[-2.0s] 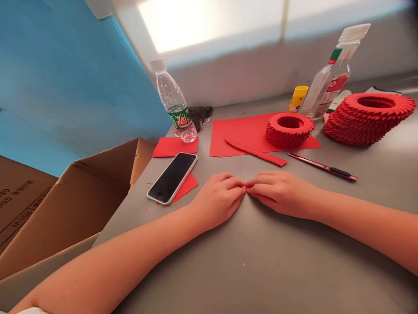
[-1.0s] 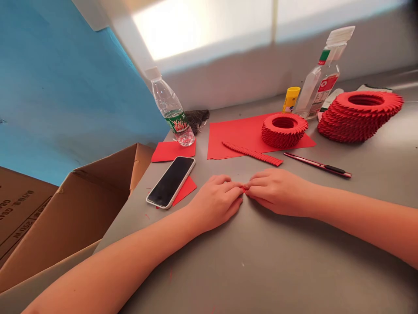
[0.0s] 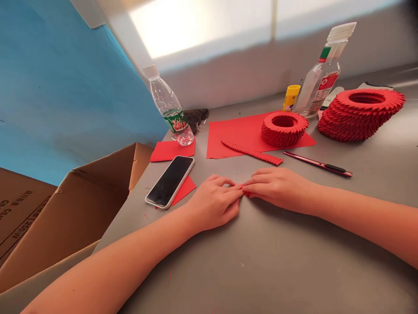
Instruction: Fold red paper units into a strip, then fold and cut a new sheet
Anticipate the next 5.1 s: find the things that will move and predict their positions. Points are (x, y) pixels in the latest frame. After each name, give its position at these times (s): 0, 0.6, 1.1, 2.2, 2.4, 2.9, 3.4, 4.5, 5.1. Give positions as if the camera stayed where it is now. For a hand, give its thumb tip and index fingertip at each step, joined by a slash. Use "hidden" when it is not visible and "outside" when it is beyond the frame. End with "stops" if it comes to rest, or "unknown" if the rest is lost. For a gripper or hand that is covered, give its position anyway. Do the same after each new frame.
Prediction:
left hand: (238, 199)/(247, 194) (239, 198)/(244, 196) (239, 198)/(243, 195) (240, 195)/(247, 191) (239, 195)/(246, 192) (229, 196)/(244, 191) (238, 192)/(240, 183) (236, 189)/(233, 188) (242, 195)/(245, 193)
right hand: (253, 193)/(247, 195) (255, 192)/(249, 196) (261, 191)/(253, 198) (252, 191)/(246, 194) (250, 191)/(242, 191) (255, 187)/(246, 192) (263, 186)/(255, 197) (250, 189)/(249, 194) (248, 189)/(247, 188)

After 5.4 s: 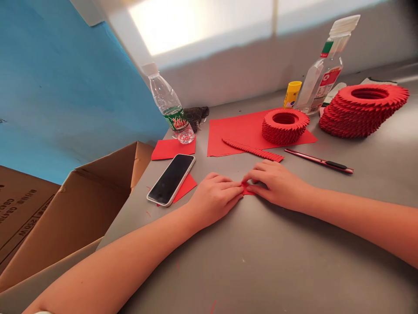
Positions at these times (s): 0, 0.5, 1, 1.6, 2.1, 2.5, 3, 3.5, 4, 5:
left hand: (243, 194)/(245, 192) (242, 193)/(244, 190) (241, 191)/(242, 189) (242, 190)/(242, 190) (241, 191)/(243, 189) (241, 192)/(242, 190) (237, 191)/(244, 189) (240, 191)/(244, 190) (241, 191)/(245, 191) (227, 196)/(239, 194)
right hand: (249, 187)/(245, 185) (247, 192)/(248, 187) (249, 192)/(245, 193) (251, 189)/(247, 194) (250, 190)/(246, 195) (250, 190)/(247, 195) (249, 191)/(246, 196) stops

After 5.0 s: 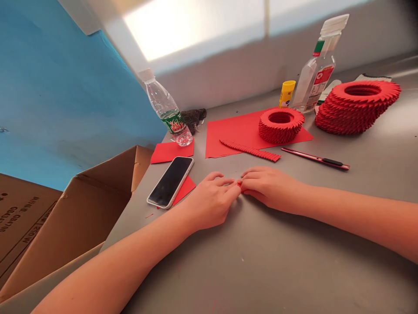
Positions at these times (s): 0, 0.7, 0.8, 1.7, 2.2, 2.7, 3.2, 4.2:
left hand: (226, 196)/(237, 194) (243, 201)/(242, 165) (239, 191)/(236, 161) (241, 186)/(241, 174) (241, 186)/(240, 173) (243, 186)/(241, 175) (243, 185)/(242, 174) (241, 188)/(238, 170)
right hand: (246, 190)/(242, 194) (246, 183)/(242, 185) (245, 180)/(241, 182) (243, 178)/(242, 180) (243, 176)/(242, 181) (242, 178)/(243, 183) (245, 182)/(243, 184) (242, 191)/(243, 190)

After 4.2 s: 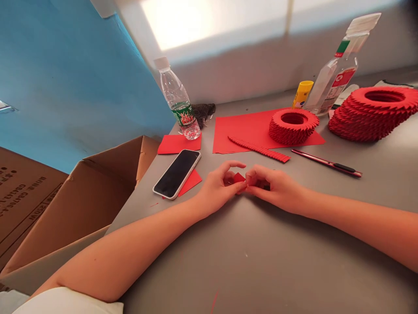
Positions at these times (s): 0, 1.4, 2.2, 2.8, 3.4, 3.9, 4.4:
small folded red paper unit: (239, 180) (246, 189) (246, 191) (249, 193) (247, 192) (248, 193) (241, 190)

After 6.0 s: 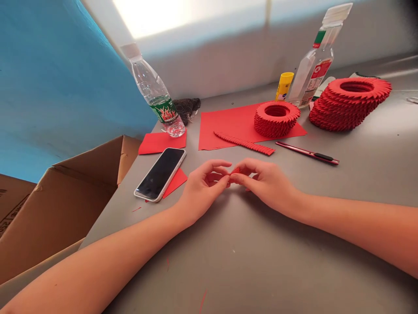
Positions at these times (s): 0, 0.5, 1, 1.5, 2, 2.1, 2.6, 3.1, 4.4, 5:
right hand: (235, 175)/(233, 179) (236, 172)/(229, 180) (236, 174)/(233, 178) (237, 179)/(235, 182) (238, 175)/(233, 174) (237, 174)/(233, 174) (236, 177)/(234, 178) (237, 178)/(232, 177) (240, 173)/(238, 177) (242, 165)/(241, 169)

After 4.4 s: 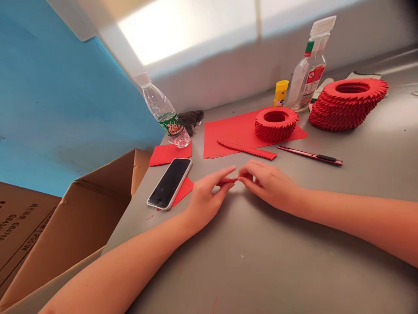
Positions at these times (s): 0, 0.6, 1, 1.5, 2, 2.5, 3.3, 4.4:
small folded red paper unit: (232, 180) (238, 177) (239, 177) (241, 176) (251, 153) (254, 174) (250, 187) (240, 178)
strip of interlocked red paper units: (247, 150) (247, 150) (239, 155) (213, 189) (205, 183) (205, 190) (206, 196) (200, 193)
left hand: (231, 184)/(235, 169) (235, 189)/(240, 170) (229, 185)/(241, 172) (232, 185)/(239, 169) (226, 184)/(233, 161) (230, 195)/(236, 172) (239, 204)/(244, 180) (232, 188)/(233, 173)
right hand: (244, 178)/(242, 182) (245, 170)/(244, 175) (257, 161)/(256, 164) (245, 176)/(243, 177) (253, 160)/(244, 151) (253, 181)/(251, 181) (251, 195)/(246, 193) (245, 178)/(246, 185)

